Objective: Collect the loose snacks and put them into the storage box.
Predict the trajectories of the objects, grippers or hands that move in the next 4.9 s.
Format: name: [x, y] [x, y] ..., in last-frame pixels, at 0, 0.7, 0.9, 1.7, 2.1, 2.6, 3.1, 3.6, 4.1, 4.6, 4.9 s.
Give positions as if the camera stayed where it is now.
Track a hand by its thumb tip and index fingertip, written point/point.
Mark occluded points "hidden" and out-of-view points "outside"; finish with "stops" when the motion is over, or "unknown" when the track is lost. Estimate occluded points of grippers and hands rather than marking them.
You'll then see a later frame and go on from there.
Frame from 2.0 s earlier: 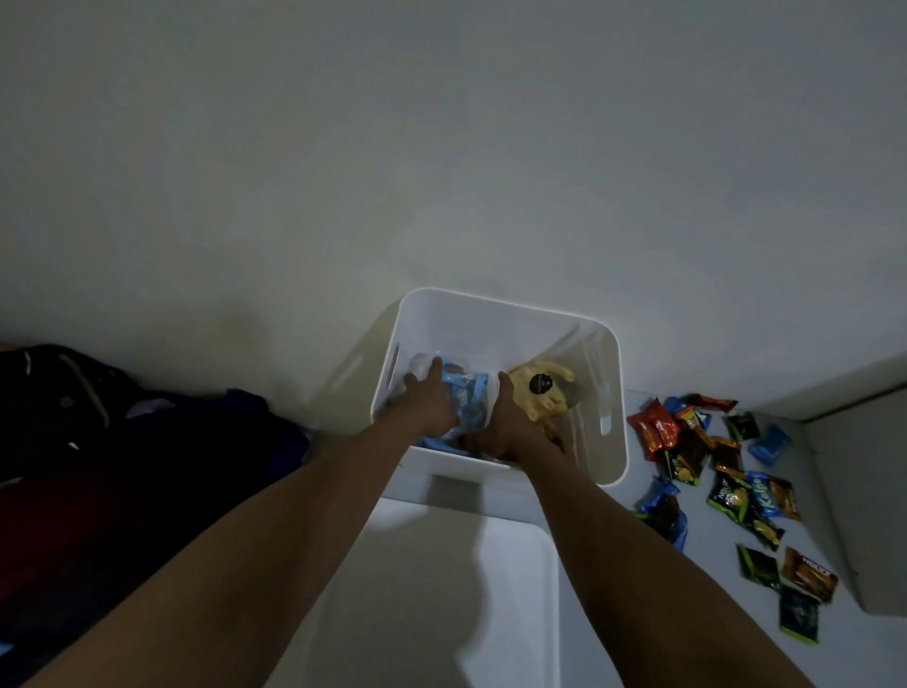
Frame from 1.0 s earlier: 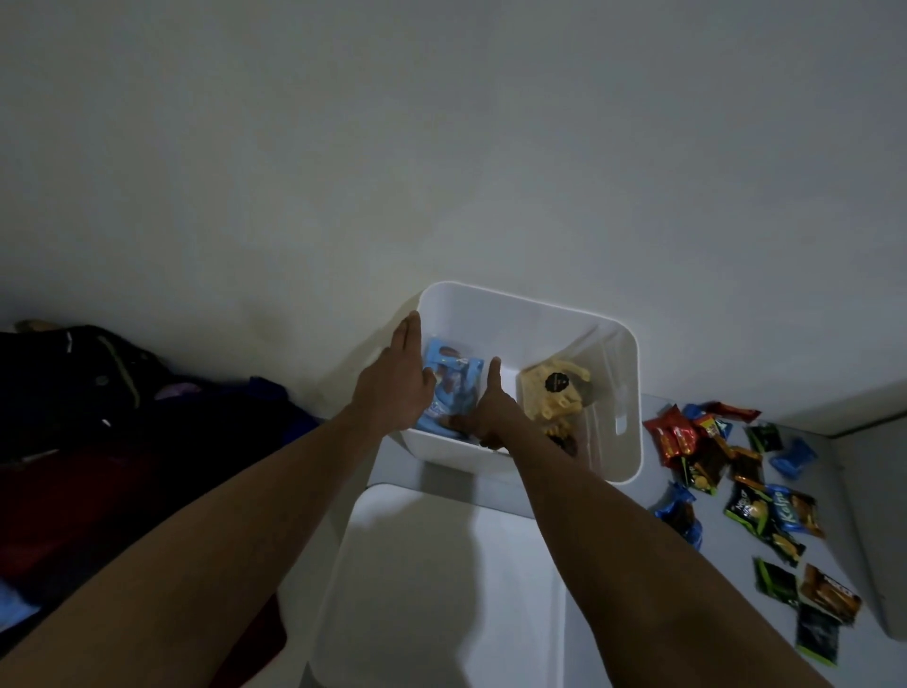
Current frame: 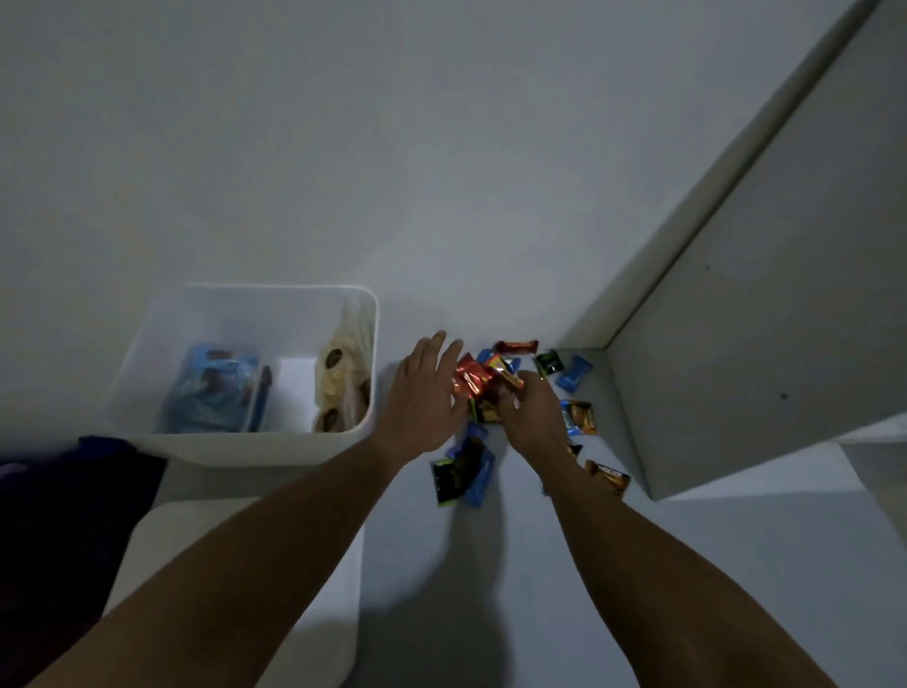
bunch of blue and brown snacks: [463, 471] [474, 463] [477, 448] [469, 448] [469, 457] [477, 444] [476, 436] [482, 382] [303, 315] [340, 409] [343, 408]
bunch of black, green and blue snacks: [590, 454] [567, 451] [556, 445] [549, 443] [544, 447] [540, 442] [556, 421] [561, 367] [410, 283] [315, 322] [326, 330]
left hand: [465, 392]/[455, 340] [525, 463]/[499, 409] [521, 444]/[505, 401] [509, 451]/[495, 418] [501, 473]/[481, 442] [494, 447]/[489, 432] [485, 445]/[485, 426] [497, 395]/[493, 377] [306, 330]/[299, 315] [305, 407]/[308, 401] [303, 407]/[312, 401]
right hand: [505, 385]/[510, 382] [546, 469]/[578, 405] [529, 456]/[543, 394] [529, 448]/[531, 411] [522, 471]/[527, 432] [533, 435]/[533, 418] [550, 415]/[562, 399] [555, 360]/[571, 353] [388, 276]/[411, 261] [286, 319]/[299, 308] [272, 299]/[304, 311]

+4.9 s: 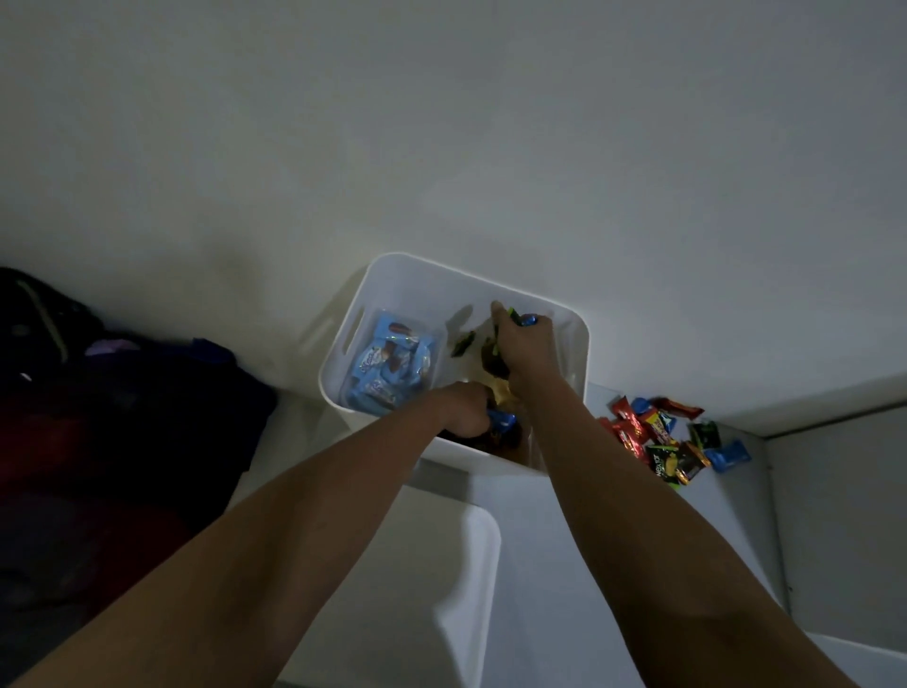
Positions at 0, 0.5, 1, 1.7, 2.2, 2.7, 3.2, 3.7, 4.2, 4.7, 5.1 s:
bunch of blue and brown snacks: [497, 421] [490, 427] [455, 416] stops
bunch of black, green and blue snacks: [506, 338] [459, 365] stops
bunch of red and blue snacks: [628, 424] [628, 424] [628, 424] [645, 440] [626, 433] [620, 437] [616, 436] [621, 434] [616, 434] [612, 428] [610, 499]
bunch of black, red and yellow snacks: [685, 443] [685, 443] [685, 443] [688, 447] [665, 448] [655, 443] [644, 445] [639, 450] [637, 449] [630, 441] [629, 507]
left hand: [485, 420]/[484, 412] [497, 415]/[487, 428] [667, 400]/[647, 370] [684, 486]/[676, 413] [650, 452]/[652, 414] [645, 447]/[640, 420] [643, 445]/[637, 417] [646, 443]/[642, 418] [640, 433]/[629, 423] [628, 432]/[623, 426] [626, 514]/[623, 506]
right hand: [492, 302]/[508, 319] [581, 286]/[547, 304] [736, 357]/[715, 367] [722, 462]/[750, 444] [670, 472]/[692, 418] [663, 445]/[678, 407] [651, 446]/[665, 417] [647, 443]/[654, 422] [649, 442]/[663, 423] [654, 444]/[662, 434] [662, 520]/[666, 510]

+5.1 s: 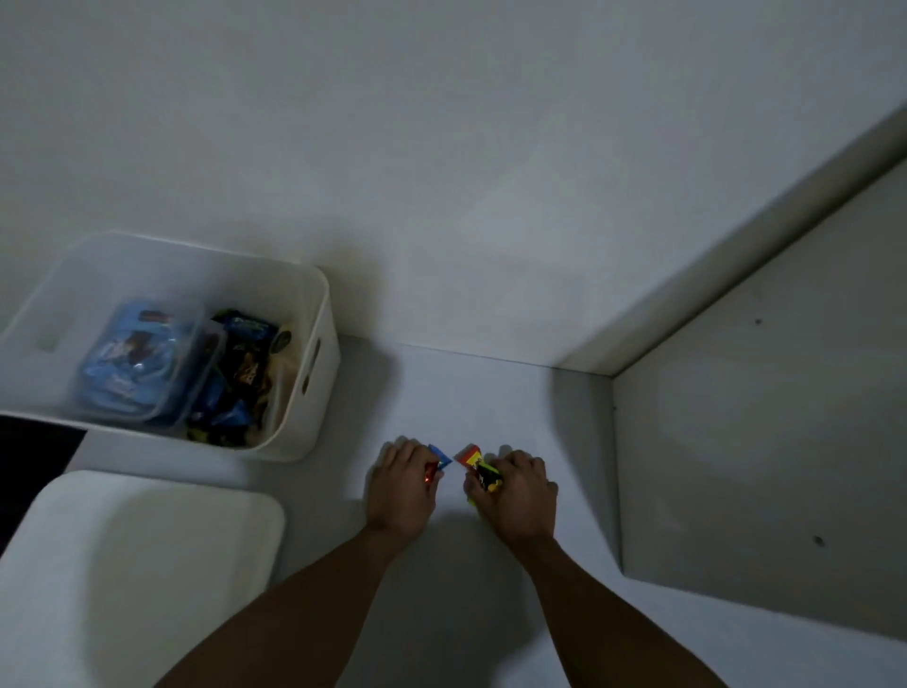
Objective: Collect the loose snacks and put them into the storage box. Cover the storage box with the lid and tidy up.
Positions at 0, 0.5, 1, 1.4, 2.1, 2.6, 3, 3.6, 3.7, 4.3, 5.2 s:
white plastic lid: [128, 589] [128, 589] [128, 589] [128, 589] [128, 589] [128, 589] [128, 589] [138, 588] [141, 587] [127, 558] [168, 336]
bunch of red and blue snacks: [431, 464] [412, 410] [191, 317] [126, 326] [186, 381] [127, 359] [114, 420] [114, 420] [114, 420] [114, 420] hidden
bunch of black, red and yellow snacks: [483, 470] [499, 372] [396, 268] [287, 292] [289, 316] [256, 324] [256, 324] [256, 324] [256, 324] [256, 324] hidden
left hand: [436, 478]/[431, 470] [425, 407]/[417, 398] [229, 305]/[224, 300] [158, 325]/[157, 312] [203, 412]/[220, 383] [158, 370]/[179, 342] [86, 426]/[40, 329] [56, 610]/[16, 530] [52, 619]/[15, 540] [11, 626]/outside [36, 357]/outside
right hand: [471, 479]/[489, 468] [472, 403]/[487, 406] [320, 274]/[334, 301] [179, 284]/[189, 307] [206, 239]/[210, 293] [236, 261]/[215, 299] [226, 402]/[270, 380] [185, 614]/[260, 573] [184, 623]/[264, 584] [156, 642]/[258, 587] [234, 353]/[308, 335]

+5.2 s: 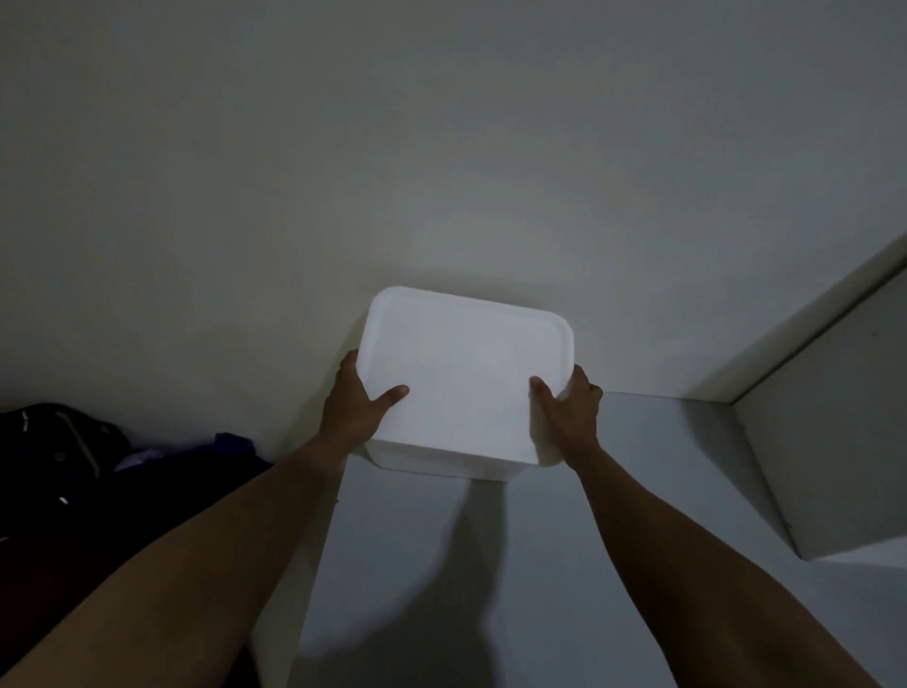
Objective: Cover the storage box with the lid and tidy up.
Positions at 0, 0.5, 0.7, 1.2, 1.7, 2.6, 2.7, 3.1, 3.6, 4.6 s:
white plastic lid: [465, 374] [458, 373] [458, 374] [459, 378] [461, 379] [456, 379] [454, 380] [456, 388] [458, 439] [459, 445]
left hand: [409, 387]/[361, 353] [412, 374]/[364, 356] [412, 370]/[358, 344] [406, 354]/[361, 320] [408, 354]/[370, 323] [405, 341]/[365, 322] [397, 320]/[356, 320] [383, 308]/[370, 328] [383, 346]/[368, 374] [381, 358]/[353, 357]
right hand: [533, 379]/[566, 367] [548, 366]/[554, 368] [552, 367]/[555, 370] [543, 363]/[563, 346] [541, 362]/[564, 347] [519, 363]/[550, 345] [518, 363]/[552, 342] [547, 321]/[549, 348] [563, 362]/[561, 396] [518, 379]/[546, 361]

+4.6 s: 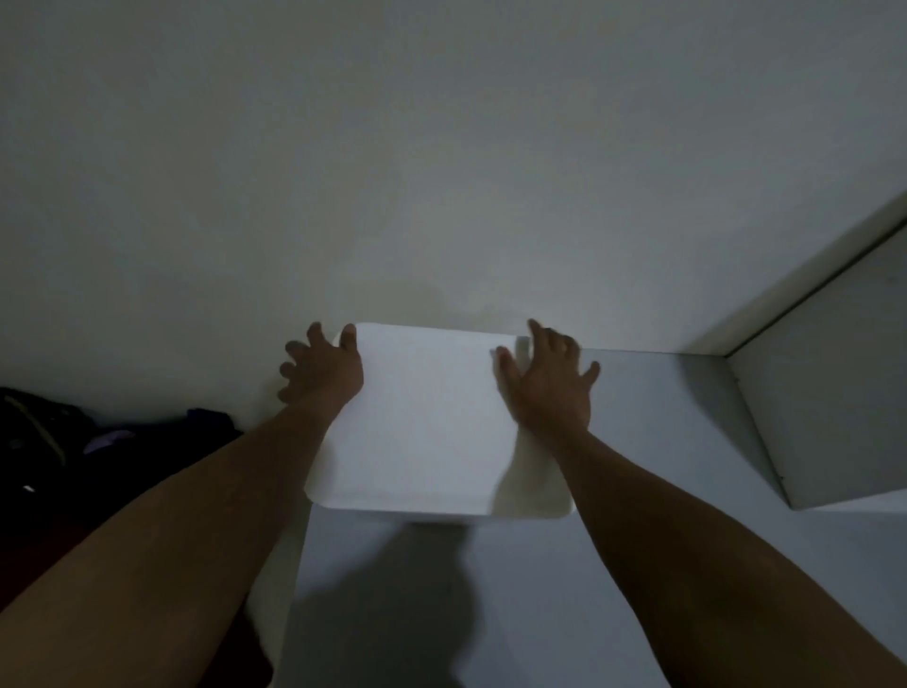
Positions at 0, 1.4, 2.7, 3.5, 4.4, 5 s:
white plastic lid: [442, 418] [440, 421] [445, 418] [445, 421] [448, 422] [450, 380]
left hand: [349, 329]/[318, 328] [427, 443]/[402, 386] [399, 459]/[375, 413] [373, 419]/[332, 369] [428, 440]/[381, 357] [445, 463]/[420, 379]
right hand: [505, 347]/[535, 325] [509, 363]/[507, 369] [507, 435]/[525, 409] [527, 420]/[546, 387] [524, 391]/[548, 370] [459, 455]/[482, 391]

